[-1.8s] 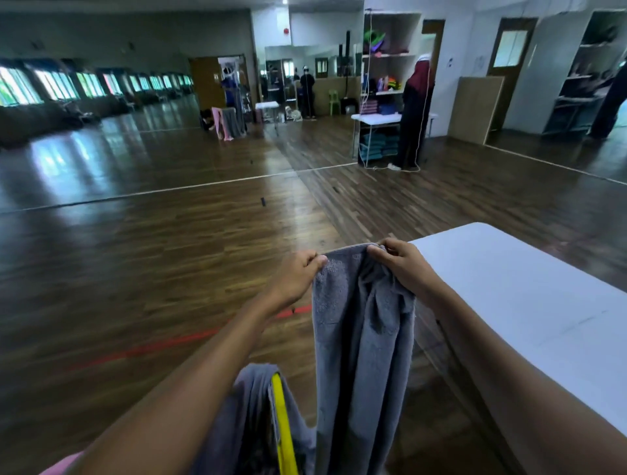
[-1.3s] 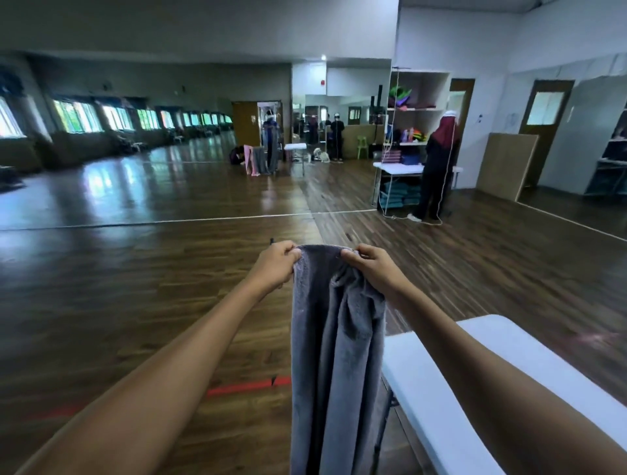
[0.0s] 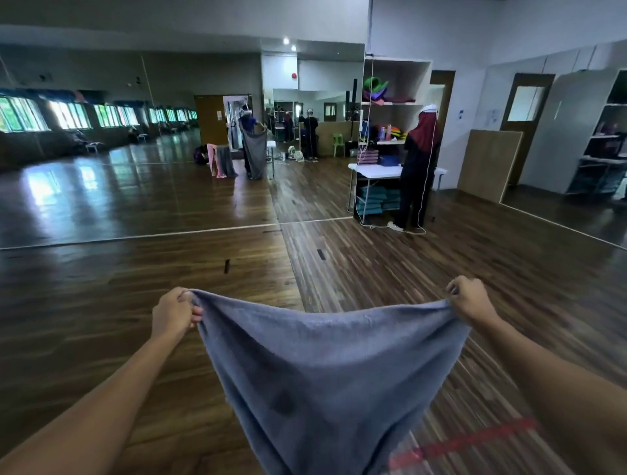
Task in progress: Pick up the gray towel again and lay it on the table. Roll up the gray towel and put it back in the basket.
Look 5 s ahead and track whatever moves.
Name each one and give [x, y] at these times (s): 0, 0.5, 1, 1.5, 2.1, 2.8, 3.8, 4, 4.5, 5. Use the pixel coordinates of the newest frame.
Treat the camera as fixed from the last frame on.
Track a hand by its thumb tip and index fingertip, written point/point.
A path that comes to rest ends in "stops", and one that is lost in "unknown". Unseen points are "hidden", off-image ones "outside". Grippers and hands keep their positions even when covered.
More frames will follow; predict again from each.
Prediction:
gray towel: [331, 387] [374, 434] outside outside outside outside hidden hidden hidden hidden
left hand: [184, 297]/[197, 302] [222, 387]/[236, 397] outside outside outside unknown
right hand: [456, 301]/[448, 297] [594, 367]/[579, 359] outside outside outside unknown

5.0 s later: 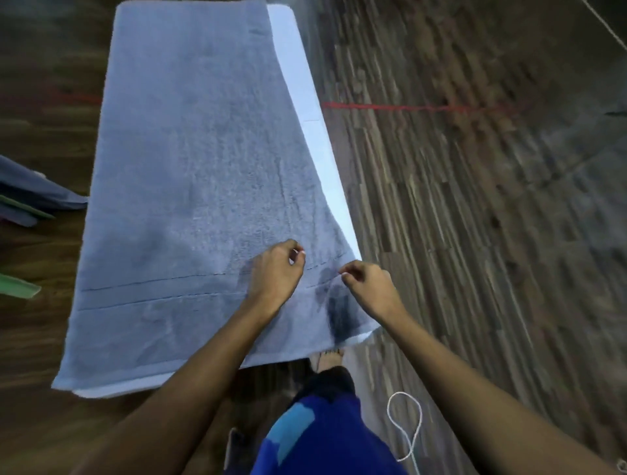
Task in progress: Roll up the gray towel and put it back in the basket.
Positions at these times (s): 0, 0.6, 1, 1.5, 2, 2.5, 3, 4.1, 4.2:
gray towel: [196, 176] [196, 176] [196, 176] [217, 172] [221, 169] [231, 157] [230, 152] [222, 150] [221, 151]
left hand: [300, 250]/[301, 252] [345, 300]/[346, 299] [389, 293]/[367, 292] [378, 313]/[370, 300] [391, 309]/[373, 292] [379, 290]/[383, 288] [389, 291]/[402, 294] [383, 191]/[366, 191] [376, 181]/[366, 179]
right hand: [348, 273]/[341, 270] [358, 260]/[349, 264] [375, 259]/[354, 265] [371, 266]/[352, 272] [364, 276]/[358, 283] [384, 280]/[372, 280] [369, 251]/[365, 254] [366, 174]/[364, 176] [366, 173]/[362, 174]

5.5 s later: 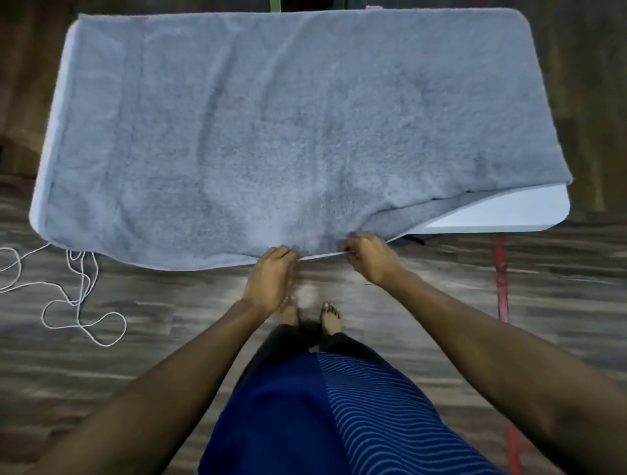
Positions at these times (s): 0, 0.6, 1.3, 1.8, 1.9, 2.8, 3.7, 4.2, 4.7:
gray towel: [304, 132] [284, 144] [293, 139] [293, 139] [295, 136] [326, 139] [299, 148] stops
left hand: [286, 268]/[299, 258] [386, 265]/[390, 243] [393, 259]/[398, 254] [396, 258]/[401, 250] [391, 260]/[395, 254] [507, 255]/[511, 253] [331, 221]/[333, 219] [55, 268]/[66, 265] outside
right hand: [352, 258]/[343, 252] [414, 262]/[418, 261] [501, 231]/[498, 230] [504, 242]/[500, 218] [508, 233]/[502, 215] [564, 256]/[559, 245] [399, 202]/[386, 207] [139, 227]/[130, 231] [25, 164]/[23, 167]

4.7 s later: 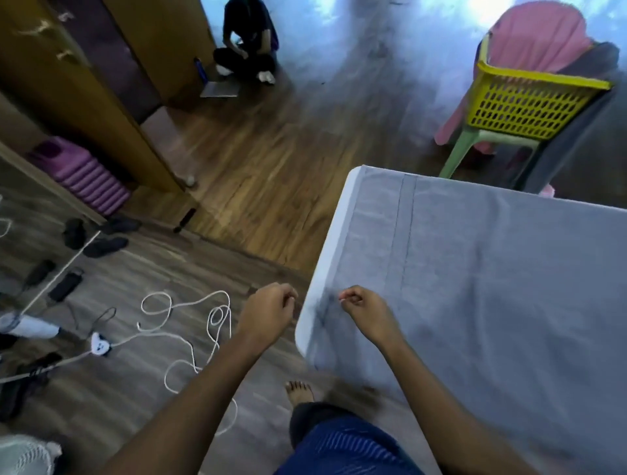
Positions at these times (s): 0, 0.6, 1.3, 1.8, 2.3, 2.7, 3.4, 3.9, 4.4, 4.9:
gray towel: [509, 309] [509, 309] [509, 309] [509, 309] [547, 309] [556, 304] [545, 330] [540, 351] [541, 338] [543, 335]
left hand: [288, 299]/[295, 300] [287, 199]/[291, 203] [375, 152]/[376, 160] [433, 173]/[433, 182] [439, 168]/[432, 178] [437, 157]/[429, 161] [535, 172]/[533, 176] outside/[623, 212] [617, 191]/[614, 192] outside
right hand: [347, 299]/[340, 299] [320, 248]/[327, 243] [380, 191]/[383, 189] [400, 180]/[398, 184] [379, 164]/[384, 171] [376, 151]/[379, 155] [468, 163]/[469, 168] [537, 190]/[542, 195] [530, 182]/[532, 184] outside

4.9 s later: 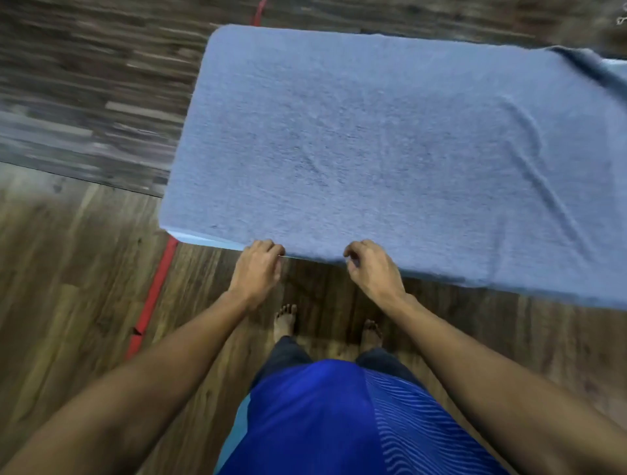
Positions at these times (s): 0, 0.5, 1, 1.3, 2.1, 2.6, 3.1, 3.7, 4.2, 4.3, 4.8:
gray towel: [416, 157] [380, 148] [385, 154] [403, 155] [356, 143] [356, 143] [356, 143] [356, 143] [613, 117] [613, 114] [616, 111]
left hand: [276, 262]/[278, 261] [187, 234]/[192, 230] [178, 268]/[185, 263] [195, 255]/[203, 246] [586, 288]/[592, 290] outside outside outside outside outside outside
right hand: [351, 261]/[347, 256] [280, 249]/[277, 240] [272, 270]/[270, 266] [279, 263]/[280, 256] outside outside outside outside outside outside outside

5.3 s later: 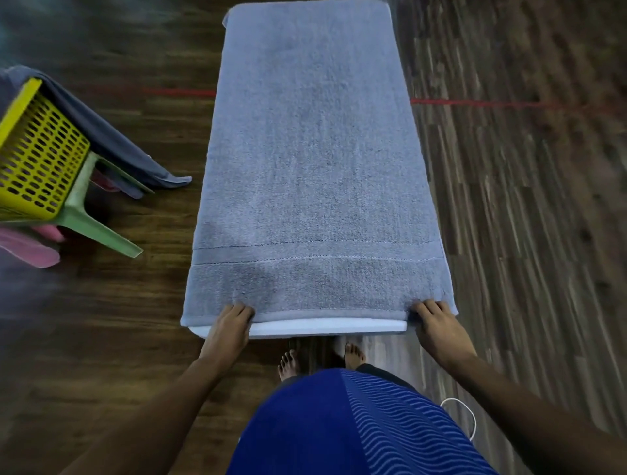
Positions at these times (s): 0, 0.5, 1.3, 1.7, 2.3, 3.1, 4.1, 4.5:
left hand: [249, 325]/[253, 319] [235, 326]/[243, 315] [208, 328]/[215, 313] [200, 316]/[205, 308] [198, 296]/[201, 285] [184, 292]/[182, 282] [211, 302]/[213, 303] [206, 291]/[206, 286]
right hand: [422, 332]/[416, 317] [423, 325]/[414, 315] [412, 319]/[407, 311] [432, 318]/[423, 309] [429, 293]/[436, 284] [407, 308]/[407, 298] [417, 306]/[415, 300] [420, 289]/[421, 279]

